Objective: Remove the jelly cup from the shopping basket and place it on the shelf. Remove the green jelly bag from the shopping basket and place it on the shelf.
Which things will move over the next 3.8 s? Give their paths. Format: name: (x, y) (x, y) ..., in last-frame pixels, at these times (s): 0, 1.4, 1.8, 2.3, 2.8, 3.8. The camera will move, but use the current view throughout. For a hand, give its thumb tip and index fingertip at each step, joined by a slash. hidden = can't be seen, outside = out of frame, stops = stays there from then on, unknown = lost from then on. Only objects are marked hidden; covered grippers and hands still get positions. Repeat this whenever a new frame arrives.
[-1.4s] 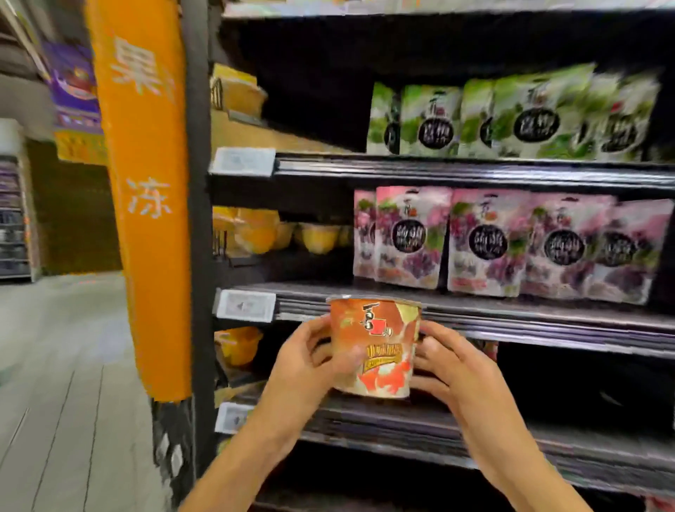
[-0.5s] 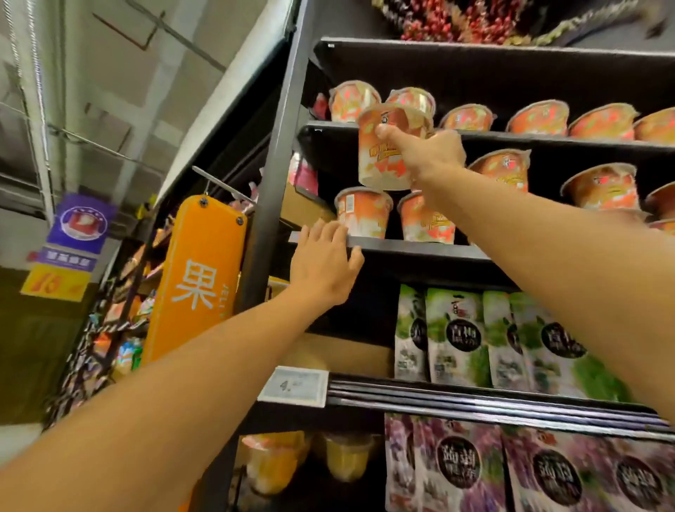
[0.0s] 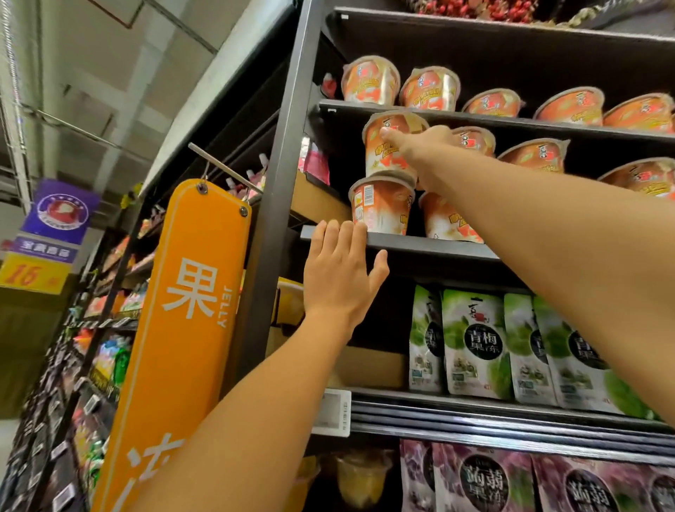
left hand: (382, 249)/(358, 230) outside unknown

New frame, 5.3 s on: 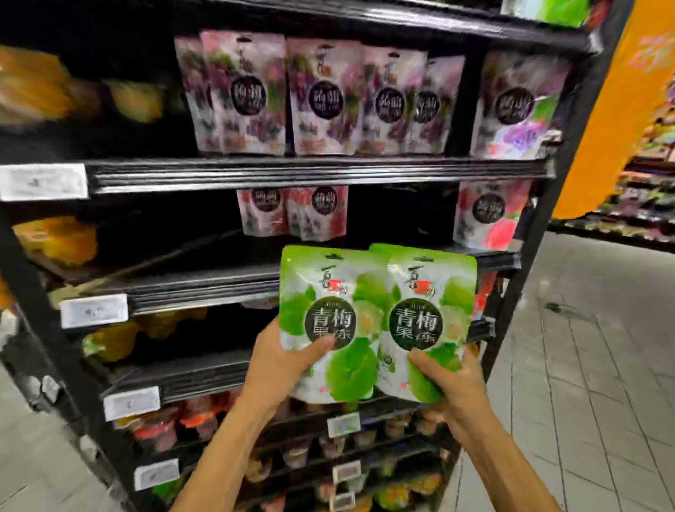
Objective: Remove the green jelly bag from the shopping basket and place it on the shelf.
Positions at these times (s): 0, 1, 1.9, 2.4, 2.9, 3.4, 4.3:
green plum jelly bag: (424, 322) (591, 48) outside outside outside outside outside
green plum jelly bag: (331, 324) (478, 62) (483, 0) (484, 3) outside outside outside
left hand: (337, 342)/(319, 318) (474, 79)/(461, 61) (482, 9)/outside (480, 12)/outside (488, 6)/outside (500, 0)/outside (509, 2)/outside
right hand: (411, 362)/(416, 337) (577, 73)/(594, 52) outside outside outside outside outside

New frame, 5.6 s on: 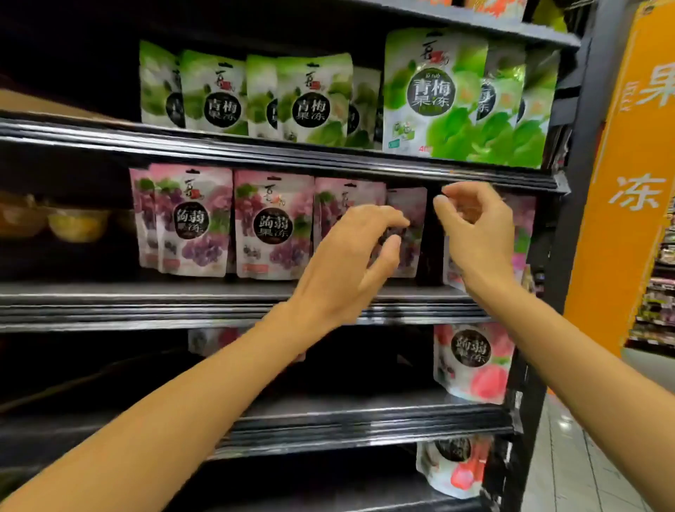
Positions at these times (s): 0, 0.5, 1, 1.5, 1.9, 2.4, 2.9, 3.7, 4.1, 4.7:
green plum jelly bag: hidden hidden hidden outside outside outside outside outside outside (219, 393)
green plum jelly bag: hidden hidden hidden outside outside outside outside outside outside (110, 347)
left hand: (392, 237)/(401, 224) outside outside outside outside outside outside outside outside (86, 373)/(124, 331)
right hand: (440, 198)/(442, 193) outside outside outside outside outside outside outside outside (258, 441)/(309, 371)

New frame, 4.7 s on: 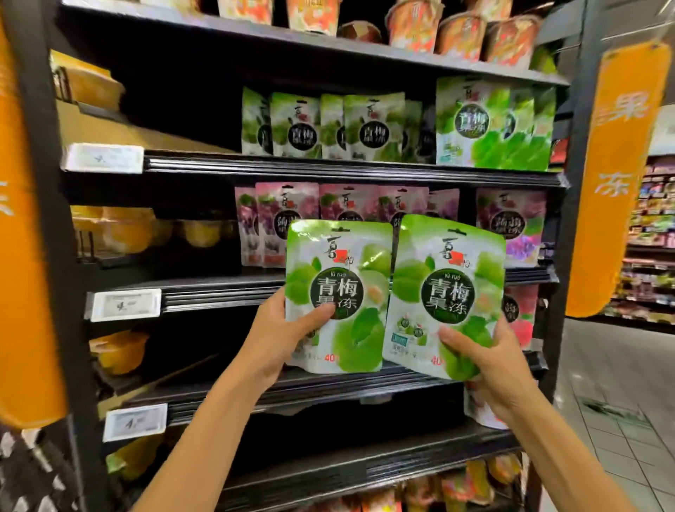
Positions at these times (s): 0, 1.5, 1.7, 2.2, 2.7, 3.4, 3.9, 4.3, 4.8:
green plum jelly bag: (445, 298) (458, 114) (454, 118) (463, 121) (477, 111) stops
green plum jelly bag: (337, 296) (420, 150) (413, 153) (409, 149) (416, 146) (425, 120) (409, 118) (414, 120) (417, 121)
left hand: (332, 309)/(326, 291) (420, 148)/(416, 152) (416, 151)/(408, 153) (411, 148)/(405, 148) (417, 144)/(413, 146) (426, 124)/(408, 104) (427, 167)/(419, 146) (427, 173)/(417, 152) (428, 186)/(424, 173)
right hand: (441, 335)/(455, 300) (438, 119)/(455, 115) (436, 130)/(458, 118) (454, 146)/(473, 129) (469, 129)/(474, 131) (428, 131)/(440, 125) (421, 140)/(435, 129) (433, 150)/(447, 135) (436, 156)/(440, 150)

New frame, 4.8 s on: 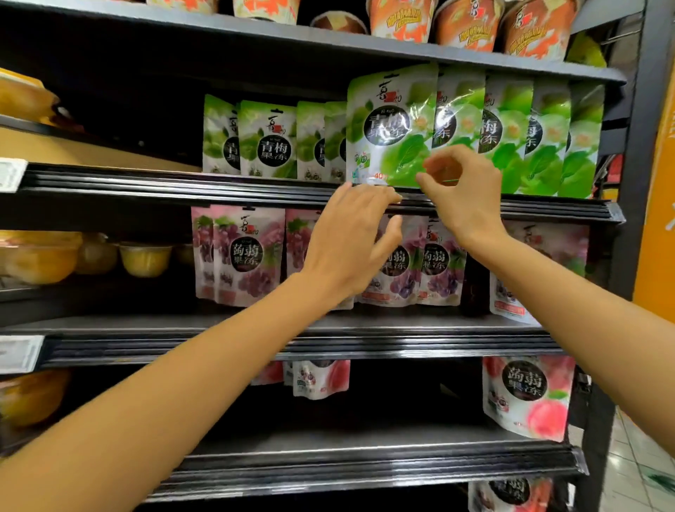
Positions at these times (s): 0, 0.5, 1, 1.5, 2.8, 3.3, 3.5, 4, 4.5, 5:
green plum jelly bag: hidden hidden outside outside outside outside outside (290, 438) (346, 213) (367, 130)
green plum jelly bag: hidden hidden outside outside outside outside outside (125, 421) (196, 213) (251, 135)
left hand: (395, 216)/(396, 197) outside outside outside outside outside outside (107, 497)/(145, 433) (189, 239)/(211, 235) (253, 137)/(245, 151)
right hand: (418, 174)/(425, 165) outside outside outside outside outside outside (282, 507)/(325, 429) (353, 245)/(383, 220) (353, 123)/(414, 119)

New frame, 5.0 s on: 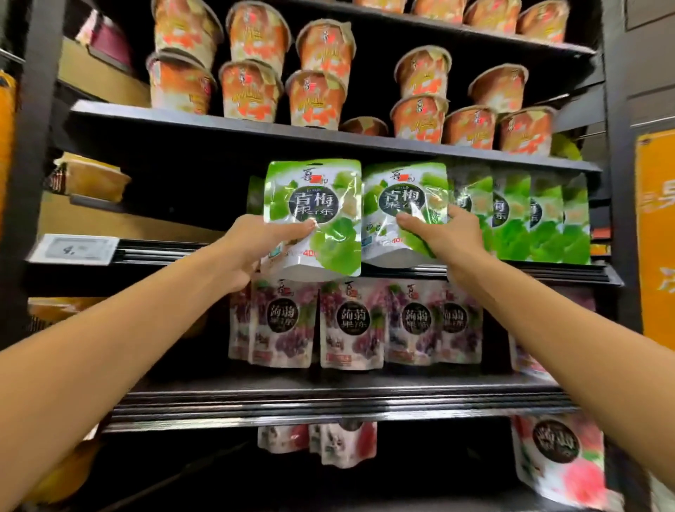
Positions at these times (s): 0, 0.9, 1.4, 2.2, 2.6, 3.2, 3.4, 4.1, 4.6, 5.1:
green plum jelly bag: (405, 213) (384, 203) (383, 202) (390, 195) (390, 195) (390, 195) (390, 195) (390, 195) (390, 195) hidden
green plum jelly bag: (312, 219) (321, 226) (324, 225) (326, 198) (323, 211) (326, 198) (333, 199) (333, 199) (333, 199) hidden
left hand: (317, 222)/(301, 230) (331, 230)/(303, 235) (333, 231)/(315, 234) (315, 188)/(306, 197) (316, 210)/(302, 196) (323, 234)/(322, 216) (333, 241)/(327, 219) (332, 240)/(335, 222) (294, 344)/(311, 345) outside
right hand: (395, 209)/(439, 203) (375, 227)/(410, 215) (381, 224)/(413, 216) (347, 206)/(362, 208) (346, 212)/(355, 212) (349, 208)/(356, 204) (380, 209)/(383, 202) (413, 228)/(417, 230) (381, 328)/(384, 323) outside

